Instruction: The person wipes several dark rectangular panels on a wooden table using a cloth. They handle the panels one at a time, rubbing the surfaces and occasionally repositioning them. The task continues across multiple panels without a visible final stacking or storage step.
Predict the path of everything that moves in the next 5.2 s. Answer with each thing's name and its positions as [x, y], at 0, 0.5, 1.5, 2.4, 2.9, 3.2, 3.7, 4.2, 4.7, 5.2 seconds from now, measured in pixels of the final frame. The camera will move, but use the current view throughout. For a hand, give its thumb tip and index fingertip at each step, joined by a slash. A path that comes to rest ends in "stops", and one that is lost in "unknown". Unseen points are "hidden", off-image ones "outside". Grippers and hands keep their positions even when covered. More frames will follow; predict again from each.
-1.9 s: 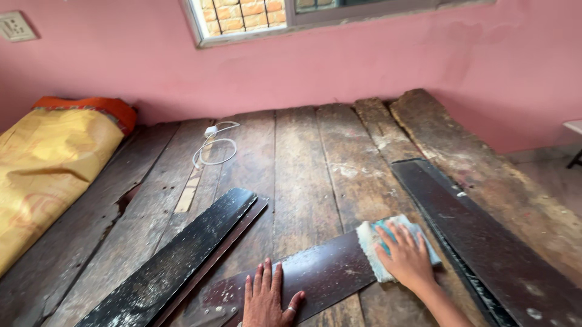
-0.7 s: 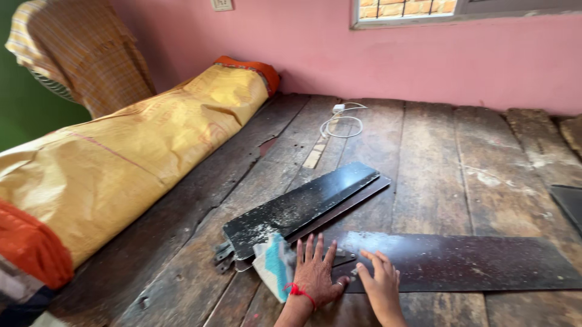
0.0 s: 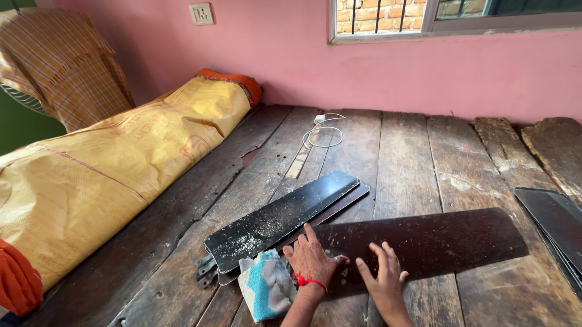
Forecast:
plain dark brown fan blade: [414, 246] [413, 225] [412, 247] outside outside outside outside outside outside [563, 238]
left hand: [351, 264]/[302, 224] [379, 274]/[377, 263] [382, 261]/[363, 257] [547, 297]/[539, 289] outside/[578, 302] outside outside outside outside [493, 290]/[487, 254]
right hand: [359, 260]/[373, 244] [387, 239]/[416, 226] [432, 274]/[437, 261] outside outside outside outside outside outside [504, 288]/[501, 257]

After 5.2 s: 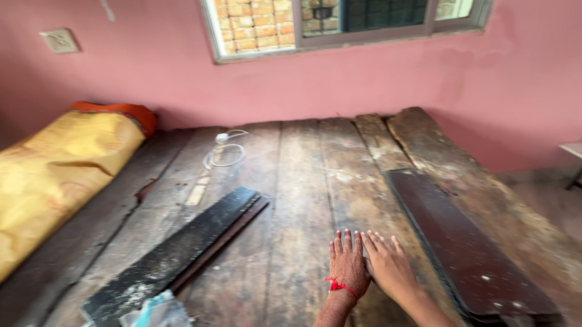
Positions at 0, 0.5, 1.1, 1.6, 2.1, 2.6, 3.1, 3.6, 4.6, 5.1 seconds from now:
white and teal cloth: [157, 313] [157, 313] [157, 313] [157, 313] [157, 313] [157, 313] [157, 313] [160, 302] [249, 257] [259, 280]
black fan blade: [175, 253] [175, 253] [179, 237] [158, 242] [171, 220] [266, 237] [252, 256] [104, 312] [104, 312] [173, 268]
left hand: [361, 261]/[354, 232] [265, 258]/[258, 232] [172, 282]/[136, 239] [157, 289]/[133, 239] [198, 263]/[158, 211] [287, 287]/[252, 228] [276, 303]/[258, 235] [170, 308]/[143, 289] [235, 255]/[231, 250] [216, 278]/[211, 282]
right hand: [369, 257]/[364, 231] [267, 255]/[267, 232] [175, 271]/[175, 253] [163, 272]/[168, 265] [211, 247]/[215, 240] [313, 246]/[320, 241] [291, 260]/[294, 255] [192, 304]/[188, 289] [245, 255]/[248, 241] [263, 260]/[266, 246]

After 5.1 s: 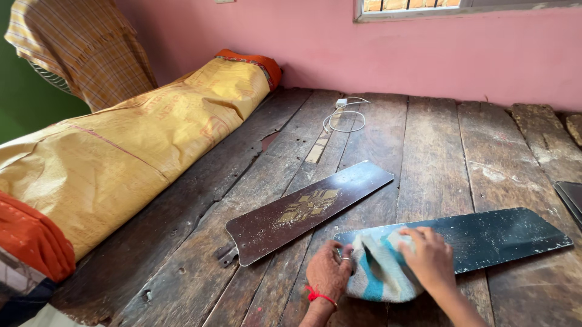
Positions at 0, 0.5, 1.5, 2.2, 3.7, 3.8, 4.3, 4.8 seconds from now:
white and teal cloth: [380, 263] [385, 269] [373, 253] [372, 259] [496, 235] [498, 233] [521, 215] [487, 235]
black fan blade: [455, 245] [452, 235] [459, 229] [451, 222] [479, 187] [480, 183] [499, 182] [488, 177]
left hand: [351, 249]/[342, 251] [337, 252]/[329, 238] [339, 240]/[329, 235] [336, 237]/[324, 233] [464, 271]/[427, 221] [479, 267]/[443, 213] [467, 245]/[463, 211] [499, 256]/[457, 209]
right hand: [395, 247]/[399, 233] [376, 255]/[380, 229] [389, 245]/[400, 236] [352, 270]/[350, 245] [471, 230]/[475, 210] [471, 229]/[475, 209] [506, 199]/[513, 191] [476, 221]/[475, 207]

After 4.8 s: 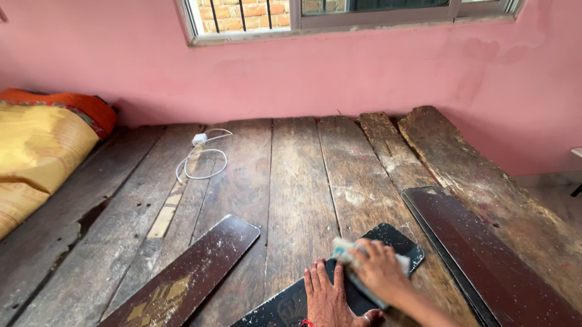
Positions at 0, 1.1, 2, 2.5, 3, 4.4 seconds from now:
white and teal cloth: [368, 269] [376, 310] [362, 286] [376, 270] [392, 273] [357, 301]
black fan blade: [327, 292] outside outside outside outside outside
left hand: [380, 314]/[332, 260] outside/[316, 293] outside/[324, 286] outside/[322, 280] outside/[329, 279] outside
right hand: [353, 267]/[349, 248] [365, 306]/[358, 288] [342, 293]/[334, 269] [348, 279]/[348, 253] [357, 276]/[368, 244] [335, 292]/[339, 269]

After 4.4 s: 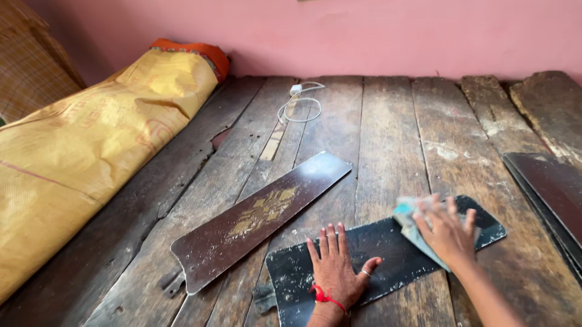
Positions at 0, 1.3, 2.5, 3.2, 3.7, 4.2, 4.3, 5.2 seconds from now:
white and teal cloth: [433, 229] [423, 244] [405, 241] [440, 239] [427, 224] [426, 216] [418, 220] [451, 209]
black fan blade: [387, 257] [403, 256] [392, 242] [400, 244] [399, 234] [394, 235] stops
left hand: [384, 260]/[336, 223] [334, 264]/[299, 236] [293, 250]/[279, 228] [339, 252]/[303, 228] [368, 294]/[331, 222] [376, 288]/[340, 223] [384, 282]/[351, 217] [394, 273]/[355, 213]
right hand: [413, 217]/[419, 202] [394, 232]/[414, 206] [384, 231]/[397, 209] [413, 230]/[425, 205] [395, 218]/[408, 192] [400, 210]/[410, 188] [395, 219]/[402, 197] [424, 201]/[434, 180]

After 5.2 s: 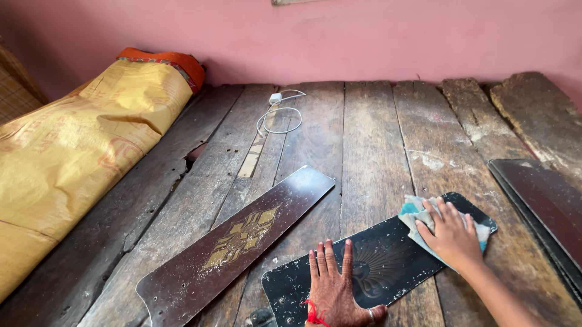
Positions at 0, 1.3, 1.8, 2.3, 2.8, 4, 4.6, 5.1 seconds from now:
white and teal cloth: [442, 228] [407, 256] [411, 247] [410, 233] [422, 235] [402, 247] [396, 261] [341, 298]
black fan blade: [382, 263] [382, 257] [382, 258] [378, 259] [382, 264] [388, 272] [384, 275] [384, 275]
left hand: [385, 308]/[340, 239] [377, 302]/[352, 248] [379, 303]/[353, 247] [381, 305]/[351, 246] [391, 314]/[349, 251] [333, 294]/[279, 265] [328, 299]/[268, 264] [324, 299]/[264, 264]
right hand: [413, 220]/[422, 196] [391, 249]/[394, 221] [396, 238]/[401, 213] [392, 229]/[400, 206] [400, 233]/[412, 209] [375, 242]/[389, 212] [365, 260]/[374, 224] [326, 312]/[318, 273]

